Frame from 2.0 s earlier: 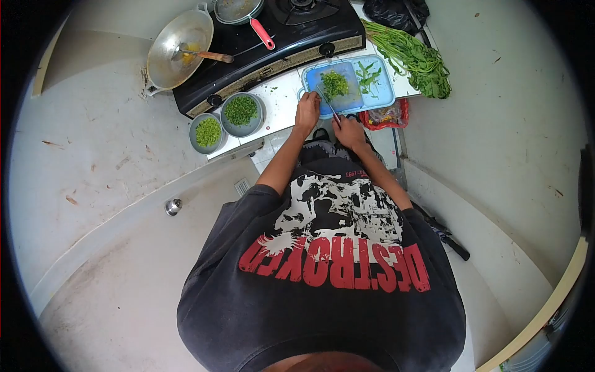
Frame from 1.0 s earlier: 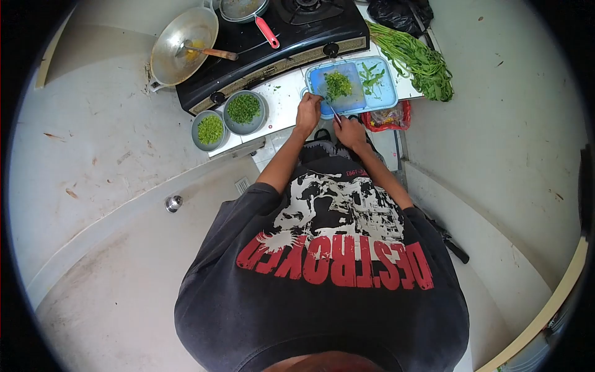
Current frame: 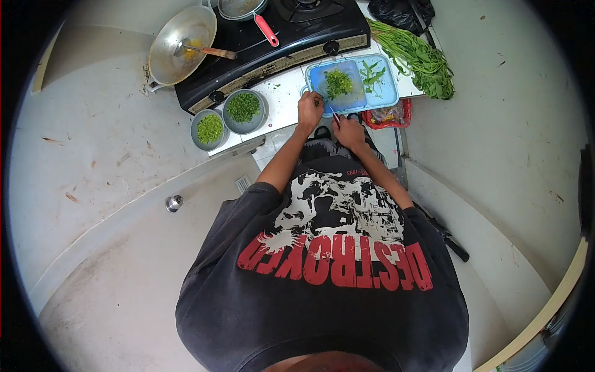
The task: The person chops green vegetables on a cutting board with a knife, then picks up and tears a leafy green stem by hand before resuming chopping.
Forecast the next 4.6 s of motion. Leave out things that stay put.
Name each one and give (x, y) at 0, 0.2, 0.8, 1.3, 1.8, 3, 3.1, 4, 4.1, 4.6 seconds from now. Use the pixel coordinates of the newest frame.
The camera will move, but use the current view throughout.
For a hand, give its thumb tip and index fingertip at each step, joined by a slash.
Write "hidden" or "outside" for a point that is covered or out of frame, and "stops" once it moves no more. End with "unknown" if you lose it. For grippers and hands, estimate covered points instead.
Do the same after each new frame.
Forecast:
red-handled kitchen knife: (333, 111) (332, 109) (332, 110) (334, 110) (330, 109) (331, 111) (331, 111) (338, 91) (338, 92) (344, 104)
left hand: (319, 100)/(320, 98) (320, 101)/(320, 98) (320, 102)/(320, 99) (318, 101)/(320, 98) (318, 103)/(321, 99) (319, 103)/(320, 99) (318, 103)/(320, 100) (319, 102)/(329, 89) (320, 107)/(336, 93) (316, 89)/(319, 69)
right hand: (333, 121)/(341, 124) (332, 119)/(340, 121) (332, 120)/(340, 122) (333, 119)/(341, 120) (331, 118)/(339, 120) (332, 121)/(340, 123) (331, 120)/(340, 123) (344, 106)/(351, 105) (346, 107)/(352, 106) (350, 118)/(357, 119)

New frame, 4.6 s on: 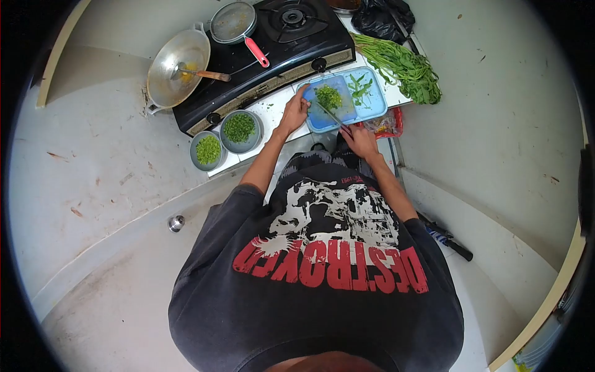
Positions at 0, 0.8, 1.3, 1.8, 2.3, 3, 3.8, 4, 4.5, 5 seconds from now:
red-handled kitchen knife: (335, 118) (338, 93) (353, 105) (337, 121) (335, 119) (334, 116) (331, 116) (327, 120) stops
left hand: (307, 105)/(309, 86) (313, 117)/(321, 101) (320, 117)/(314, 98) (316, 113)/(315, 111) stops
right hand: (341, 131)/(349, 131) (343, 102)/(349, 116) (359, 112)/(360, 127) (345, 132)/(354, 140) (339, 126)/(348, 128) (338, 125)/(347, 128) (335, 126)/(345, 129) (332, 130)/(340, 131) stops

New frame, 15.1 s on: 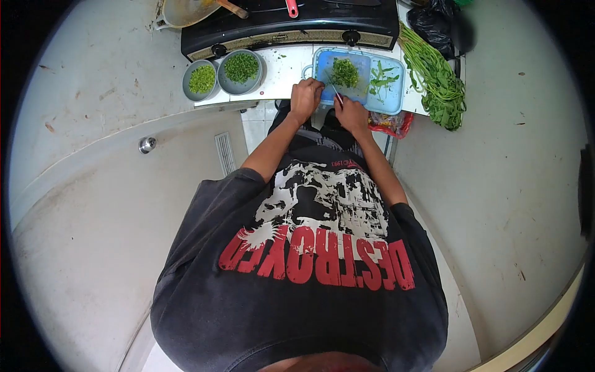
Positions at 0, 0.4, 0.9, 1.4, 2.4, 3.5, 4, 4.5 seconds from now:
right hand: (334, 99)/(342, 104) (335, 106)/(344, 111) (339, 102)/(346, 107) (334, 102)/(342, 106) (337, 103)/(345, 108) (344, 107)/(352, 113) stops

